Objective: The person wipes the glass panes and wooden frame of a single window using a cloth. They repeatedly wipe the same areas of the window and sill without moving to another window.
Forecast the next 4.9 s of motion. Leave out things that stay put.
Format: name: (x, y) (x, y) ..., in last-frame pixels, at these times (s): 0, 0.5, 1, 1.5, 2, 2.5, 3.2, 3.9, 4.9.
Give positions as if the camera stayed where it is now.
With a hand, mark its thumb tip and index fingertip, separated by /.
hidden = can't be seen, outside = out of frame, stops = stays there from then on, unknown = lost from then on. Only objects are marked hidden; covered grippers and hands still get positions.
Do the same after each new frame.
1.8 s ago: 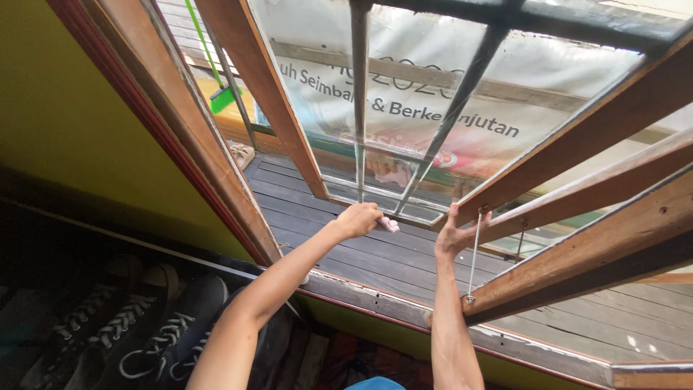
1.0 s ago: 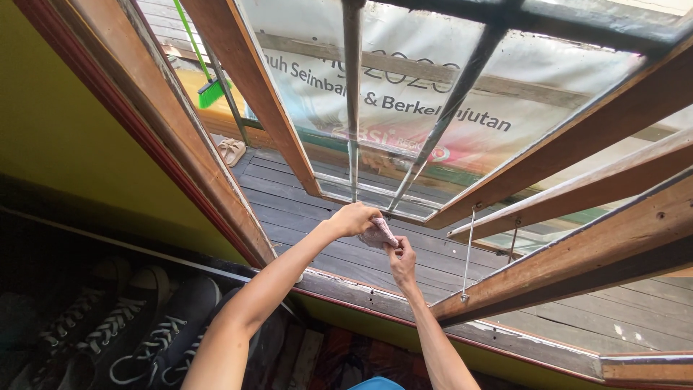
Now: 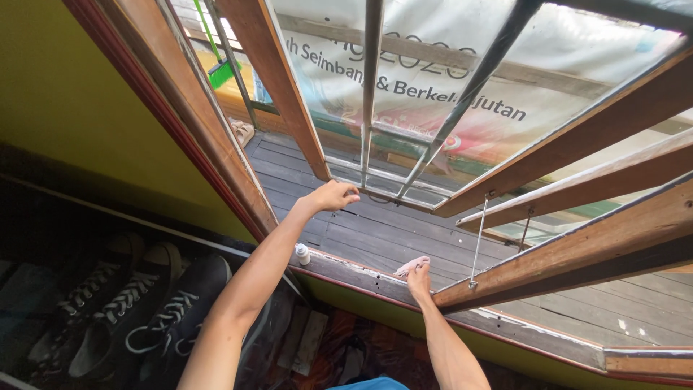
pink cleaning cloth: (412, 266) (411, 266) (412, 267) (417, 269) (418, 266) (413, 269) (414, 270) (413, 272) (459, 209)
left hand: (356, 198)/(357, 196) (349, 192)/(351, 191) (333, 175)/(319, 170) (320, 145)/(289, 129) (319, 139)/(295, 127) (317, 137)/(291, 127) (318, 138)/(292, 127) (317, 140)/(291, 130) (312, 137)/(286, 122)
right hand: (411, 268)/(419, 266) (410, 267)/(418, 265) (411, 268)/(419, 265) (415, 270)/(424, 267) (412, 275)/(422, 271) (407, 276)/(414, 275) (406, 277)/(415, 275) (408, 275)/(416, 276) (437, 219)/(458, 220)

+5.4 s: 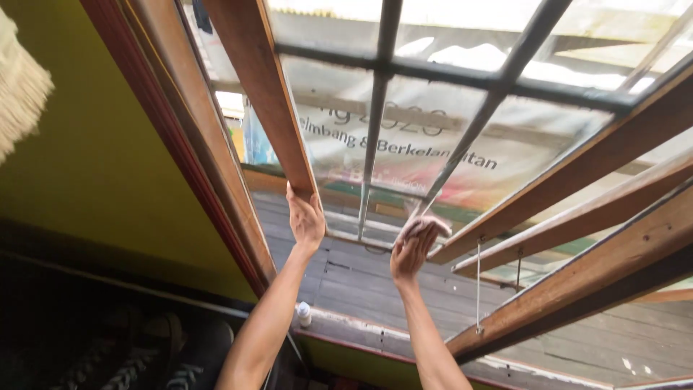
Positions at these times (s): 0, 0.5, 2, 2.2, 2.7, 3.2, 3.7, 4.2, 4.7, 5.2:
pink cleaning cloth: (426, 229) (457, 204) (459, 202) (473, 189) (431, 238) (410, 238) (463, 199) (442, 236) (429, 251) (425, 259)
left hand: (316, 194)/(292, 183) (312, 193)/(289, 181) (329, 192)/(302, 176) (329, 190)/(303, 172) (328, 191)/(304, 172) (330, 192)/(306, 173) (335, 193)/(312, 176) (336, 194)/(314, 176) stops
right hand: (399, 237)/(413, 228) (426, 198)/(445, 201) (437, 198)/(446, 190) (451, 181)/(489, 195) (424, 228)/(432, 239) (426, 228)/(413, 225) (436, 195)/(461, 191) (426, 235)/(440, 230) (419, 251)/(421, 252) (426, 259)/(436, 258)

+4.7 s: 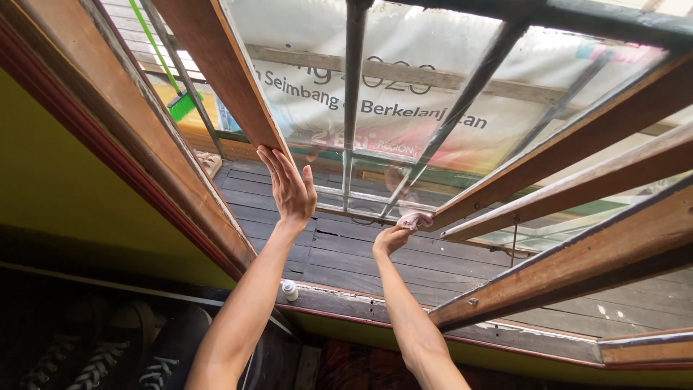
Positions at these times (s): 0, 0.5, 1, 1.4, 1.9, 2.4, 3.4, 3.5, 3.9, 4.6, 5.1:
pink cleaning cloth: (415, 221) (410, 230) (493, 221) (529, 169) (553, 155) (493, 194) (556, 293) (565, 302) (626, 268) (534, 306) (479, 306)
wood-framed glass window sash: (403, 106) (399, 107) (394, 110) (390, 104) (388, 102) (391, 102) (389, 106) (389, 106) (389, 105) (392, 108) (398, 110)
left hand: (307, 165)/(278, 147) (311, 165)/(275, 148) (324, 166)/(278, 146) (324, 166)/(276, 145) (325, 165)/(277, 143) (326, 164)/(278, 142) (325, 162)/(276, 144) (326, 161)/(276, 143) (327, 162)/(277, 144) stops
right hand: (404, 221)/(406, 223) (411, 230)/(422, 228) (461, 226)/(473, 222) (493, 167)/(528, 165) (508, 155)/(545, 152) (468, 189)/(495, 184) (516, 299)/(513, 276) (526, 310)/(524, 285) (580, 273)/(595, 248) (509, 313)/(513, 283) (456, 321)/(460, 301)

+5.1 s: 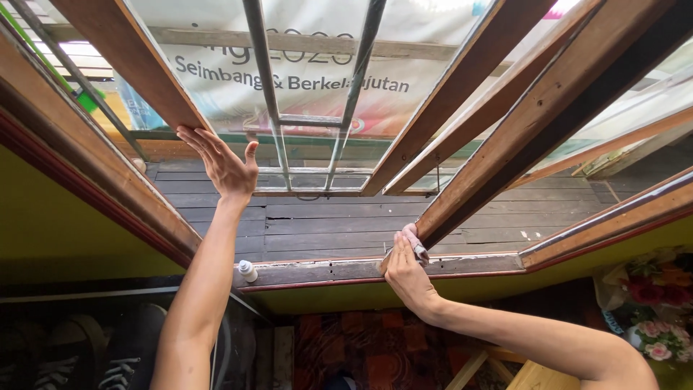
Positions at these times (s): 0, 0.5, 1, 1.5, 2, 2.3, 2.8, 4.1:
pink cleaning cloth: (413, 242) (399, 252) (367, 257) (382, 263) (345, 268) (316, 268) (344, 264) (325, 257)
right hand: (396, 259)/(397, 241) (390, 266)/(391, 250) (362, 273)/(359, 260) (370, 273)/(371, 260) (352, 279)/(340, 261) (330, 275)/(311, 263) (353, 279)/(340, 259) (328, 255)/(329, 253)

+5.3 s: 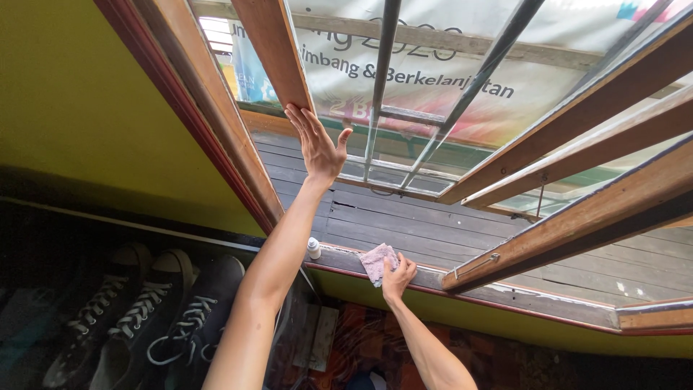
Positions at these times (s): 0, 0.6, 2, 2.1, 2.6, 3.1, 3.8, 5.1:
silver metal window stay hook: (476, 265) (476, 265) (476, 265) (476, 265) (481, 242) (481, 231) (491, 223) (495, 217)
left hand: (353, 128)/(306, 105) (353, 129)/(307, 108) (355, 131)/(309, 110) (355, 130)/(309, 109) (354, 131)/(308, 110) (353, 126)/(307, 103) (343, 123)/(309, 101) (334, 123)/(308, 105)
right hand: (385, 258)/(398, 252) (406, 267)/(419, 266) (450, 260)/(451, 257) (450, 251)/(451, 248) (467, 221)/(464, 219) (474, 202)/(472, 202) (490, 180)/(493, 175) (501, 172)/(506, 168)

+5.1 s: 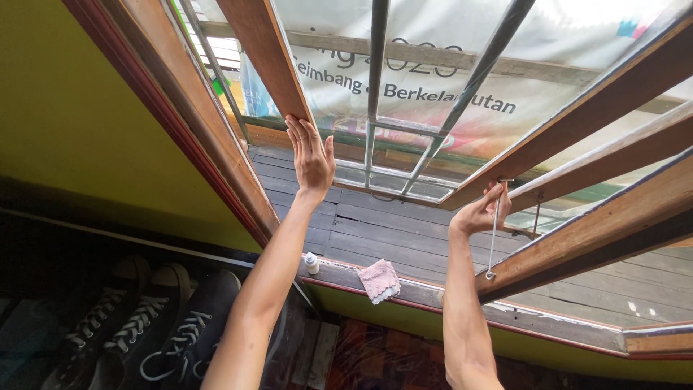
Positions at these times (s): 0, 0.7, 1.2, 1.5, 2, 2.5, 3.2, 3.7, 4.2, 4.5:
pink cleaning cloth: (379, 281) (379, 281) (379, 281) (379, 281) (379, 281) (379, 281) (386, 285) (379, 246) (367, 196) (348, 177)
left hand: (330, 135)/(305, 117) (329, 136)/(304, 118) (329, 136)/(303, 117) (330, 136)/(303, 118) (327, 134)/(299, 117) (377, 208)/(387, 200) (366, 297)/(385, 277) (375, 237)/(366, 235) (376, 196)/(371, 183) (340, 171)/(349, 151)
right hand: (500, 184)/(506, 180) (490, 187)/(505, 186) (465, 176)/(508, 180) (466, 175)/(508, 179) (464, 175)/(504, 177) (462, 175)/(502, 180) (466, 177)/(506, 184) (466, 177)/(506, 184) (469, 173)/(510, 179) (472, 174)/(509, 180)

